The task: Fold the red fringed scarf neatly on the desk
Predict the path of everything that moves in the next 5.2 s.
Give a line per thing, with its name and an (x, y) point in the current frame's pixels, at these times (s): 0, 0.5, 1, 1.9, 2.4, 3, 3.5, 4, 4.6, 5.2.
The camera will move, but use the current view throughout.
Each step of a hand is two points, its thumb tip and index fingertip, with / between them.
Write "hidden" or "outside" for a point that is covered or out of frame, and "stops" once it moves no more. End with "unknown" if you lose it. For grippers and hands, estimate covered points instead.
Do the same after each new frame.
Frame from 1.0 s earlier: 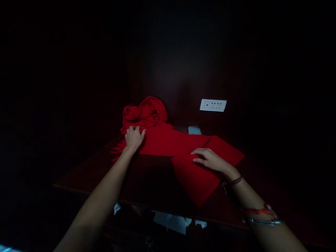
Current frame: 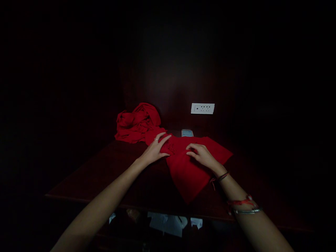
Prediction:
red fringed scarf: (188, 160) (188, 159) (189, 160) (190, 161) (190, 158) (193, 160) (191, 157) (190, 157) (191, 156) (203, 169)
left hand: (168, 154)/(168, 137) (169, 141)/(172, 136) (173, 155)/(178, 148) (169, 156)/(173, 143) (176, 146)/(177, 143) (179, 154)/(178, 149) (173, 150)/(174, 151) (173, 149)/(173, 151) (170, 145)/(171, 147) (185, 152)/(182, 155)
right hand: (187, 152)/(186, 152) (187, 151)/(186, 152) (188, 147)/(187, 148) (186, 144)/(185, 144) (178, 140)/(178, 140) (191, 149)/(190, 147) (199, 158)/(196, 157) (195, 154)/(192, 149) (201, 157)/(200, 157) (240, 186)/(231, 170)

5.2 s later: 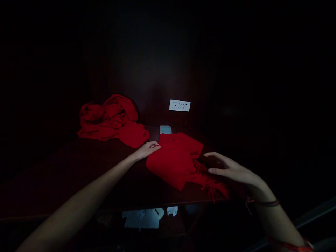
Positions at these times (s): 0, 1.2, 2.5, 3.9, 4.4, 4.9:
red fringed scarf: (178, 161) (183, 168) (178, 172) (173, 172) (174, 175) (175, 174)
right hand: (208, 171)/(201, 159) (206, 169)/(202, 159) (187, 143)/(188, 140) (172, 136)/(173, 136) (174, 140)/(173, 140) (173, 139)/(172, 137)

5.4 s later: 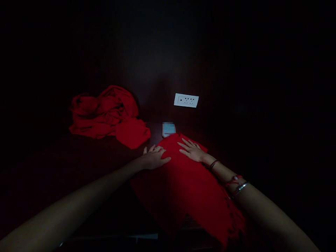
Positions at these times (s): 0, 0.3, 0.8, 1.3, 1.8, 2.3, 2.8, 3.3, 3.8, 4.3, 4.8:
red fringed scarf: (181, 182) (182, 180) (182, 181) (183, 181) (182, 179) (181, 179) (178, 179) (178, 179) (179, 181) (176, 181) (177, 176)
left hand: (171, 158)/(166, 150) (170, 160)/(168, 152) (170, 160)/(167, 148) (170, 160)/(167, 150) (168, 150)/(168, 140) (168, 159)/(169, 150) (166, 158)/(169, 151) (163, 153)/(166, 154) (169, 160)/(174, 153) (157, 152)/(159, 143) (164, 143)/(163, 134)

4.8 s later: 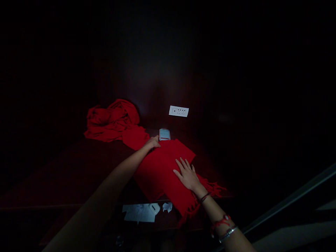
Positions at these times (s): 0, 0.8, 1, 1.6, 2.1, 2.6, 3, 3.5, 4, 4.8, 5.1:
red fringed scarf: (169, 170) (167, 170) (166, 170) (167, 168) (174, 158) (176, 160) (177, 164) (178, 163) (179, 163) (178, 159) (176, 159)
right hand: (174, 171)/(176, 160) (181, 168)/(184, 158) (188, 168)/(188, 166) (182, 181)/(182, 169) (188, 170)/(185, 168) (178, 181)/(177, 175) (159, 179)/(161, 174) (158, 175)/(163, 170) (169, 168)/(166, 167) (171, 167)/(168, 161) (172, 183)/(165, 170)

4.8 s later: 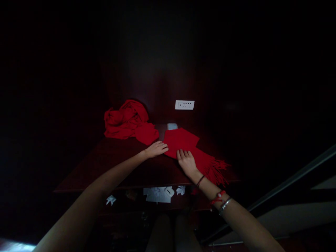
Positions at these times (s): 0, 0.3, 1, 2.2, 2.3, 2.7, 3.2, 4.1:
left hand: (164, 150)/(167, 151) (154, 154)/(166, 154) (170, 153)/(172, 146) (175, 144)/(177, 138) (177, 143)/(179, 138) (175, 145)/(176, 140) (173, 158)/(175, 151) (176, 140)/(174, 135)
right hand: (180, 158)/(177, 152) (182, 171)/(176, 161) (178, 153)/(182, 146) (184, 147)/(188, 140) (181, 145)/(183, 139) (190, 151)/(193, 146) (190, 167)/(195, 159) (188, 138)/(188, 133)

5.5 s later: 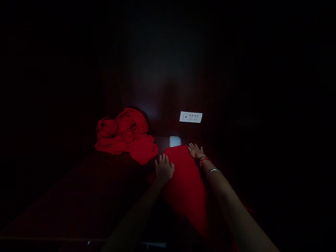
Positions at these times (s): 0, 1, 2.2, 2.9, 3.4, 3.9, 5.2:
red fringed scarf: (185, 182) (177, 196) (177, 194) (210, 190) (207, 186) (207, 186) (196, 164)
smartphone with lit screen: (175, 142) (175, 142) (175, 142) (175, 142) (175, 144) (164, 143) (163, 144)
left hand: (171, 163)/(167, 156) (162, 178)/(163, 166) (159, 183)/(157, 171) (194, 174)/(189, 164) (183, 150)/(171, 138) (174, 150)/(172, 146) (185, 149)/(181, 143)
right hand: (188, 147)/(188, 143) (175, 179)/(177, 168) (172, 186)/(175, 172) unknown

